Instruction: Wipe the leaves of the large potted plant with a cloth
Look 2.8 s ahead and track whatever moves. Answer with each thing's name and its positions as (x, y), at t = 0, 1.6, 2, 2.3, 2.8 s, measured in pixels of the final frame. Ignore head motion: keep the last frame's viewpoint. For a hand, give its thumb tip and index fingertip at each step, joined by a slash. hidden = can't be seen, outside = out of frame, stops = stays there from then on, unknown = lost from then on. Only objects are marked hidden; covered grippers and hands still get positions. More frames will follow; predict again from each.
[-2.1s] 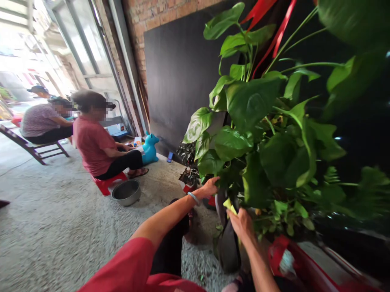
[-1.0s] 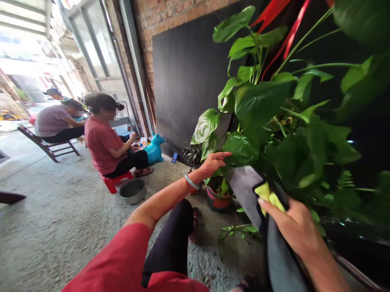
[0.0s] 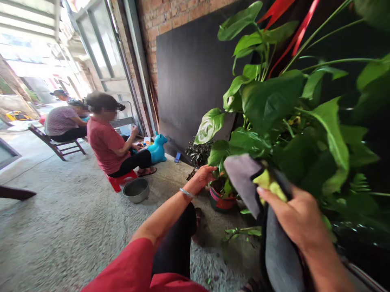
gray and yellow cloth: (268, 208) (362, 176) (328, 246) (330, 231) (311, 219)
left hand: (219, 169)/(218, 166) (207, 219)/(209, 213) (208, 219)/(210, 214) (209, 220)/(211, 214) (205, 217)/(207, 212)
right hand: (257, 184)/(257, 181) (374, 160)/outside (335, 224)/(341, 233) (338, 206)/(343, 210) (318, 192)/(326, 195)

